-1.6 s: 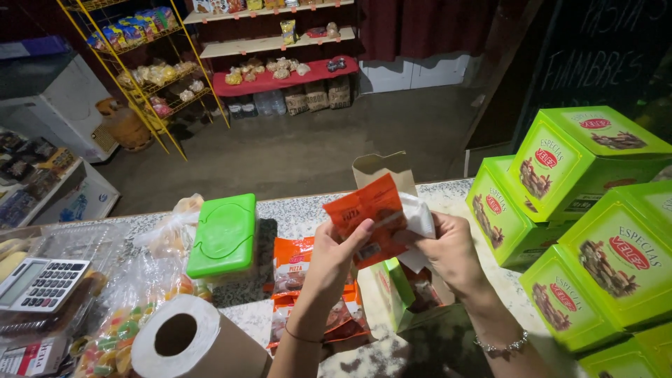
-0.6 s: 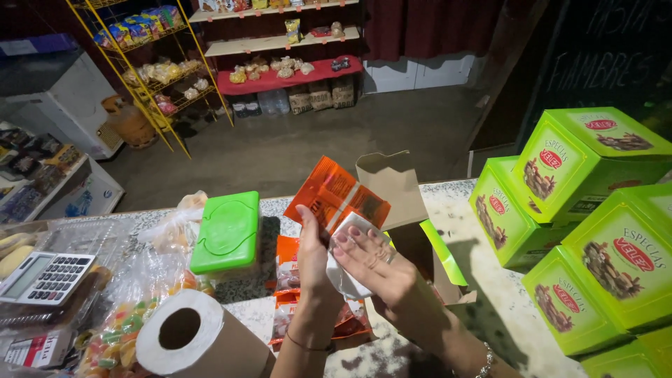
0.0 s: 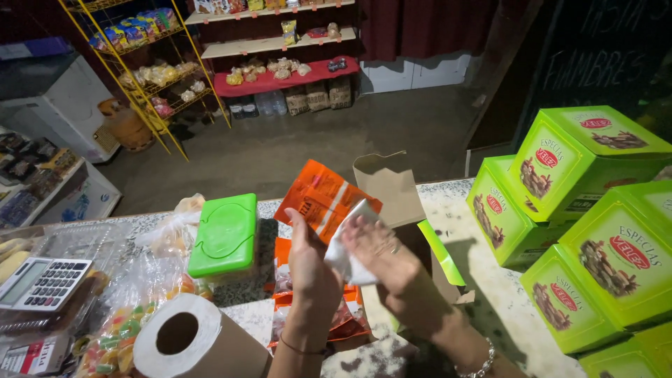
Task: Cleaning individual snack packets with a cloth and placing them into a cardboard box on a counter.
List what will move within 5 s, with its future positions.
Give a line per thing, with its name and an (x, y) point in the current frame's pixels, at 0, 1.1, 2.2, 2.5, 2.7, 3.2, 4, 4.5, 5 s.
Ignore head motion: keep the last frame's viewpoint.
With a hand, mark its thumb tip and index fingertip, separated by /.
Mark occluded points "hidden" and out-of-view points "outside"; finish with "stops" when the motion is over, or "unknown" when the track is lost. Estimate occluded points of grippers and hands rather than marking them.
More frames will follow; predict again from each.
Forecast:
orange pizza seasoning packet: (327, 207) (371, 205) (391, 207) (390, 213) (377, 231) (348, 202) (333, 202) (359, 218) (373, 231)
white wiping cloth: (352, 248) (361, 236) (370, 223) (376, 218) (392, 204) (355, 237) (353, 235) (379, 216) (385, 211)
left hand: (293, 208)/(332, 189) (313, 216)/(377, 205) (346, 218)/(391, 201) (366, 220)/(392, 203) (368, 216)/(397, 240) (321, 210)/(354, 206) (291, 203)/(340, 186) (329, 210)/(367, 194) (353, 213)/(394, 218)
right hand: (384, 258)/(350, 238) (381, 260)/(352, 228) (377, 258)/(373, 214) (377, 248)/(377, 206) (395, 230)/(391, 191) (388, 268)/(348, 228) (383, 250)/(355, 225) (391, 239)/(382, 201) (397, 230)/(389, 198)

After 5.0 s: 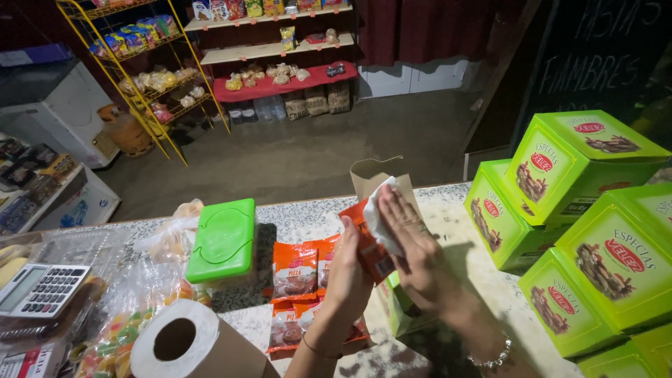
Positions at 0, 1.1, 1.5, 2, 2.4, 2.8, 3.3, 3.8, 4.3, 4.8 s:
orange pizza seasoning packet: (371, 236) (385, 210) (396, 211) (434, 213) (420, 266) (411, 283) (419, 283) stops
white wiping cloth: (382, 216) (441, 215) (453, 212) (490, 205) (435, 244) (409, 260) (417, 255) (453, 217) (451, 219) (447, 218)
left hand: (351, 218)/(392, 223) (370, 229)/(360, 203) (379, 232)/(374, 211) (390, 240)/(374, 222) (402, 269)/(386, 239) (402, 268)/(384, 232) (398, 264)/(390, 235) (331, 256)/(322, 255) (290, 267)/(264, 245) (279, 258)/(278, 254)
right hand: (394, 235)/(386, 203) (413, 231)/(416, 213) (430, 220)/(437, 206) (459, 219)/(483, 208) (424, 266)/(429, 247) (424, 278)/(417, 273) (428, 260)/(418, 258) (459, 215)/(462, 200) (452, 215)/(454, 202) (447, 214)/(448, 203)

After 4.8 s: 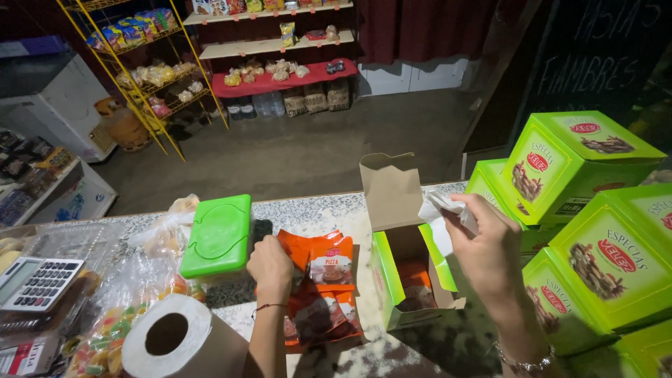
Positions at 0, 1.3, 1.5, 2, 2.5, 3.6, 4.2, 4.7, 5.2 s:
white wiping cloth: (443, 216) (406, 230) (414, 214) (364, 232) (364, 234) (358, 237) (375, 219) (366, 235) (375, 234)
orange pizza seasoning packet: (294, 255) (346, 234) (336, 224) (306, 223) (300, 219) (329, 202) (332, 210) (334, 201) (337, 215)
left hand: (275, 254)/(274, 251) (349, 208)/(361, 225) (320, 209)/(340, 221) (305, 212)/(356, 193) (286, 210)/(340, 183) (313, 210)/(374, 215) (322, 211)/(380, 206) (322, 211)/(389, 220) (318, 213)/(382, 201)
right hand: (443, 212)/(444, 202) (378, 230)/(386, 222) (424, 216)/(421, 203) (374, 259)/(359, 225) (366, 255)/(354, 230) (383, 277)/(340, 230) (391, 251)/(368, 206) (377, 277)/(346, 228) (391, 268)/(362, 219)

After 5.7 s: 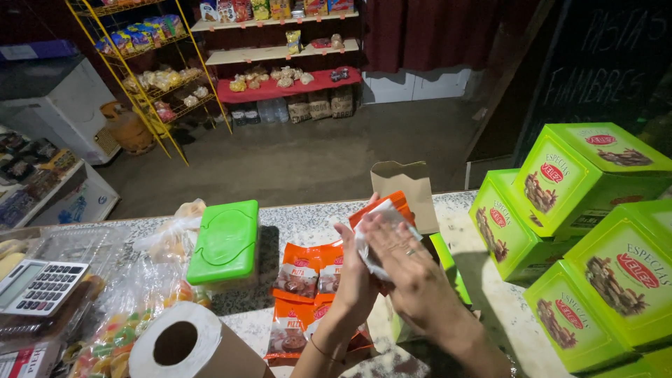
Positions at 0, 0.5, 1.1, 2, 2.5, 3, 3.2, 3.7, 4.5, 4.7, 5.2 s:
white wiping cloth: (380, 237) (395, 224) (385, 227) (398, 220) (371, 251) (370, 247) (371, 252) (381, 235) (358, 268) (368, 258) (356, 277)
orange pizza seasoning packet: (384, 226) (390, 264) (393, 249) (383, 254) (361, 224) (360, 228) (360, 226) (361, 233) (336, 222) (332, 220) (328, 223)
left hand: (336, 222)/(377, 196) (358, 231)/(411, 213) (361, 230)/(390, 207) (361, 223)/(389, 206) (323, 216)/(352, 190) (322, 217)/(352, 190) (321, 216)/(351, 190) (339, 218)/(364, 245) (302, 215)/(344, 201) (298, 215)/(345, 190) (290, 214)/(333, 195)
right hand: (404, 281)/(370, 227) (417, 260)/(381, 218) (414, 265)/(370, 227) (401, 246)/(396, 210) (392, 282)/(352, 245) (399, 276)/(361, 233) (391, 287)/(351, 244) (414, 276)/(368, 223) (386, 304)/(339, 267) (392, 290)/(349, 250) (371, 310)/(334, 273)

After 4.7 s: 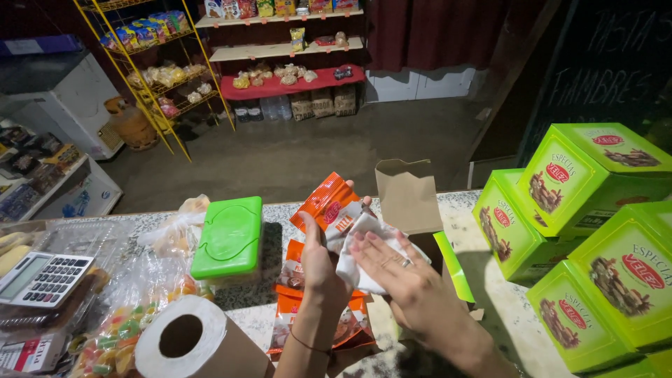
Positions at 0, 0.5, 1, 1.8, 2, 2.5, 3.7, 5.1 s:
white wiping cloth: (373, 254) (360, 273) (409, 237) (395, 231) (417, 211) (387, 244) (461, 216) (389, 238)
orange pizza seasoning packet: (337, 216) (333, 219) (327, 219) (339, 221) (345, 223) (365, 227) (376, 218) (349, 208)
left hand: (303, 210)/(350, 186) (295, 210)/(338, 191) (281, 209)/(331, 182) (306, 210)/(353, 198) (309, 211)/(347, 203) (313, 229)/(358, 188) (358, 212)/(384, 219) (331, 213)/(365, 199)
right hand: (396, 286)/(354, 247) (375, 306)/(339, 269) (440, 251)/(408, 213) (418, 249)/(386, 233) (441, 230)/(424, 207) (369, 273)/(376, 227) (455, 215)/(461, 209) (388, 266)/(373, 234)

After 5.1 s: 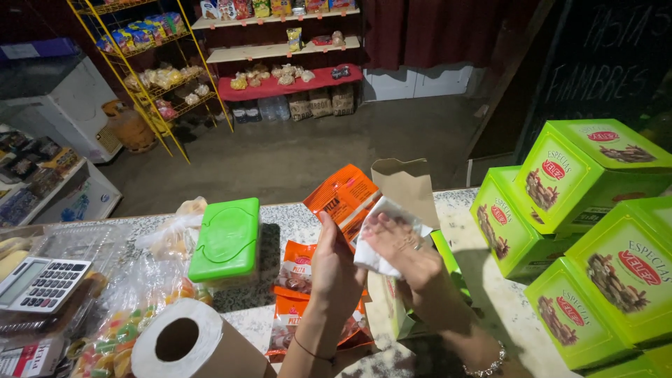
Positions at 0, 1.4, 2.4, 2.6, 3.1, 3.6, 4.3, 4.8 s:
white wiping cloth: (386, 237) (382, 240) (410, 212) (396, 222) (375, 244) (365, 253) (371, 246) (407, 233)
orange pizza seasoning packet: (346, 208) (379, 210) (384, 234) (378, 222) (361, 210) (343, 209) (340, 209) (393, 223)
left hand: (328, 213)/(362, 199) (336, 220)/(396, 214) (388, 231)/(398, 240) (382, 226)/(405, 221) (336, 219)/(387, 230) (307, 212)/(358, 209) (311, 213)/(367, 199) (359, 234)/(389, 195)
right hand: (385, 265)/(370, 234) (393, 278)/(364, 233) (400, 240)/(402, 198) (394, 257)/(379, 229) (381, 280)/(357, 240) (380, 279)/(349, 249) (393, 275)/(357, 239) (386, 260)/(391, 264)

